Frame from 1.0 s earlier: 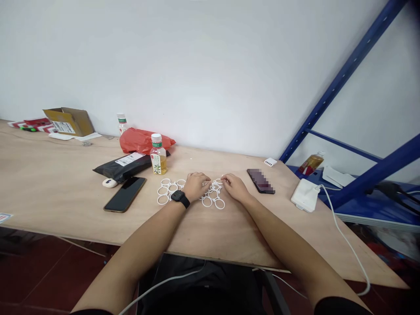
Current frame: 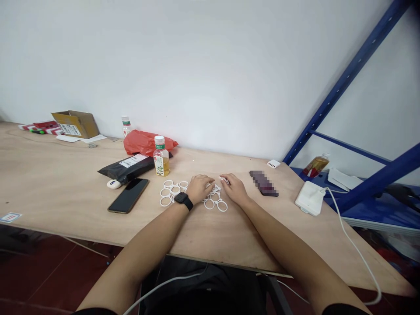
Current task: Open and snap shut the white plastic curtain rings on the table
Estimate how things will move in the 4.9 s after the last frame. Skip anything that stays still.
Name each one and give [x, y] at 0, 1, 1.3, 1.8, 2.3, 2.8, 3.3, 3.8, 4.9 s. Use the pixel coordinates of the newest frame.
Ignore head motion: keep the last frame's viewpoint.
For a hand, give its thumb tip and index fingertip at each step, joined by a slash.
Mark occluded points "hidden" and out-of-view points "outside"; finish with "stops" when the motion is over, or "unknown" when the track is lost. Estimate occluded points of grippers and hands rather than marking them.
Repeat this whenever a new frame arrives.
pile of white plastic curtain rings: [213, 194] [213, 194] [213, 194] [213, 194] [213, 194] [207, 194] [200, 194] [213, 182] [210, 182]
left hand: [214, 185]/[215, 181] [214, 182]/[215, 183] [211, 180]/[211, 180] [216, 182]/[216, 182] [217, 182]/[217, 182] [205, 190]/[199, 178] [197, 206]/[192, 181] [217, 190]/[213, 172] [211, 191]/[210, 178]
right hand: [223, 180]/[219, 176] [220, 182]/[216, 182] [222, 181]/[220, 174] [218, 182]/[214, 179] [220, 182]/[214, 180] [215, 188]/[215, 178] [210, 212]/[208, 184] [213, 190]/[215, 172] [212, 186]/[212, 173]

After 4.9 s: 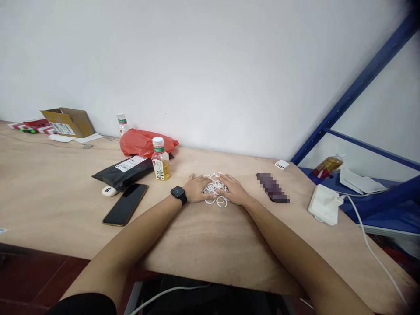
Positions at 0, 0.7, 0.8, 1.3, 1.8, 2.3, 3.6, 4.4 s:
pile of white plastic curtain rings: [215, 188] [216, 201] [216, 202] [217, 201] [219, 200] [222, 216] stops
white plastic curtain ring: hidden hidden hidden hidden hidden [217, 195] [187, 199] [192, 212]
left hand: [216, 197]/[214, 181] [217, 209]/[212, 181] [218, 206]/[211, 180] [216, 200]/[208, 180] [217, 192]/[212, 179] [216, 192]/[219, 192] [191, 190]/[190, 195] [210, 194]/[214, 190]
right hand: [217, 191]/[216, 176] [211, 187]/[211, 177] [212, 187]/[211, 178] [220, 208]/[219, 184] [222, 197]/[220, 191] [220, 193]/[219, 193] [214, 198]/[211, 192] [216, 192]/[212, 190]

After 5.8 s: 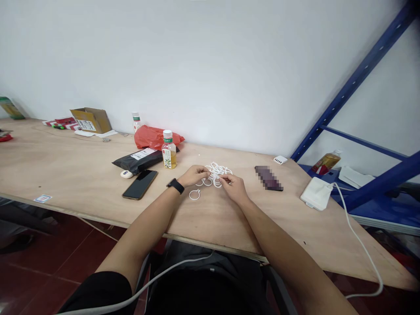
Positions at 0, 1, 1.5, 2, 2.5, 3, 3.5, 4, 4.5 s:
white plastic curtain ring: [194, 194] [184, 196] [176, 197] [175, 195] [175, 195] [175, 195] hidden hidden hidden
white plastic curtain ring: [207, 180] [199, 194] [188, 195] stops
white plastic curtain ring: hidden hidden hidden [214, 182] [212, 181] [199, 196] stops
white plastic curtain ring: hidden hidden hidden hidden hidden hidden [216, 179] [214, 180] [206, 186]
left hand: [210, 176]/[210, 177] [192, 194]/[194, 192] [203, 176]/[204, 172] [215, 178]/[217, 177] [211, 175]/[214, 177] [204, 191]/[204, 193] [212, 176]/[216, 173] [211, 177]/[214, 177] [208, 179]/[210, 183]
right hand: [220, 179]/[218, 178] [218, 185]/[215, 181] [218, 181]/[216, 181] [214, 186]/[213, 187] [211, 187]/[209, 187] [221, 183]/[219, 180] [220, 177]/[220, 181] [217, 177]/[217, 182] [219, 181]/[217, 181]

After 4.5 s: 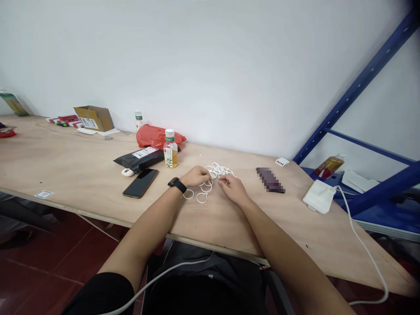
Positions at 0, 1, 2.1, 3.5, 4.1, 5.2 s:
white plastic curtain ring: [207, 186] [218, 204] stops
left hand: [209, 179]/[212, 182] [212, 179]/[216, 176] [221, 177]/[220, 175] [216, 179]/[220, 178] [215, 186]/[220, 189] [218, 181]/[222, 179]
right hand: [220, 181]/[219, 181] [228, 183]/[226, 183] [223, 177]/[225, 181] [223, 181]/[226, 187] [235, 179]/[237, 182] [220, 180]/[222, 183]

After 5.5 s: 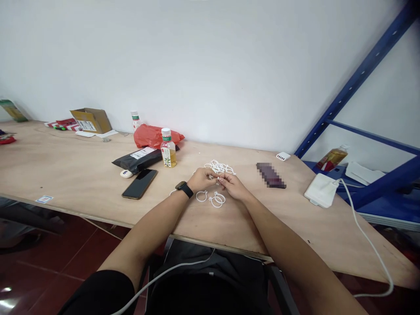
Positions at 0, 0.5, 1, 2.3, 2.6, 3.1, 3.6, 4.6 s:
left hand: [218, 179]/[220, 177] [216, 179]/[217, 179] [200, 174]/[202, 173] [201, 177]/[204, 175] [211, 176]/[211, 177] [220, 173]/[214, 178] [222, 173]/[216, 178] [208, 180]/[206, 181]
right hand: [218, 178]/[221, 182] [217, 179]/[219, 183] [215, 189]/[218, 190] [217, 182]/[214, 180] [216, 182]/[214, 176] [217, 177]/[214, 174] [220, 177]/[217, 176] [218, 184]/[224, 187]

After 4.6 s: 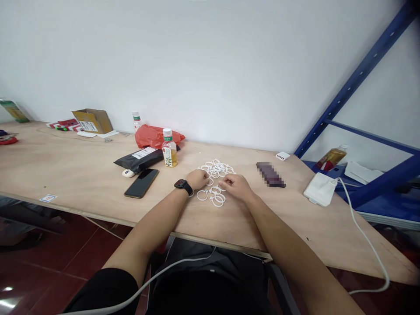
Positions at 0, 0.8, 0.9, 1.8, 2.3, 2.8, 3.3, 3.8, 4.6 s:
left hand: [209, 180]/[207, 180] [218, 179]/[218, 179] [218, 180]/[219, 180] [200, 172]/[199, 173] [216, 176]/[215, 175] [221, 176]/[219, 177] [209, 183]/[210, 186] [214, 169]/[219, 168] [219, 175]/[221, 174]
right hand: [219, 183]/[224, 186] [223, 179]/[220, 176] [223, 179]/[220, 177] [221, 184]/[217, 183] [220, 176]/[218, 173] [225, 173]/[220, 173] [235, 177]/[230, 174] [219, 178]/[213, 178] [222, 176]/[218, 173]

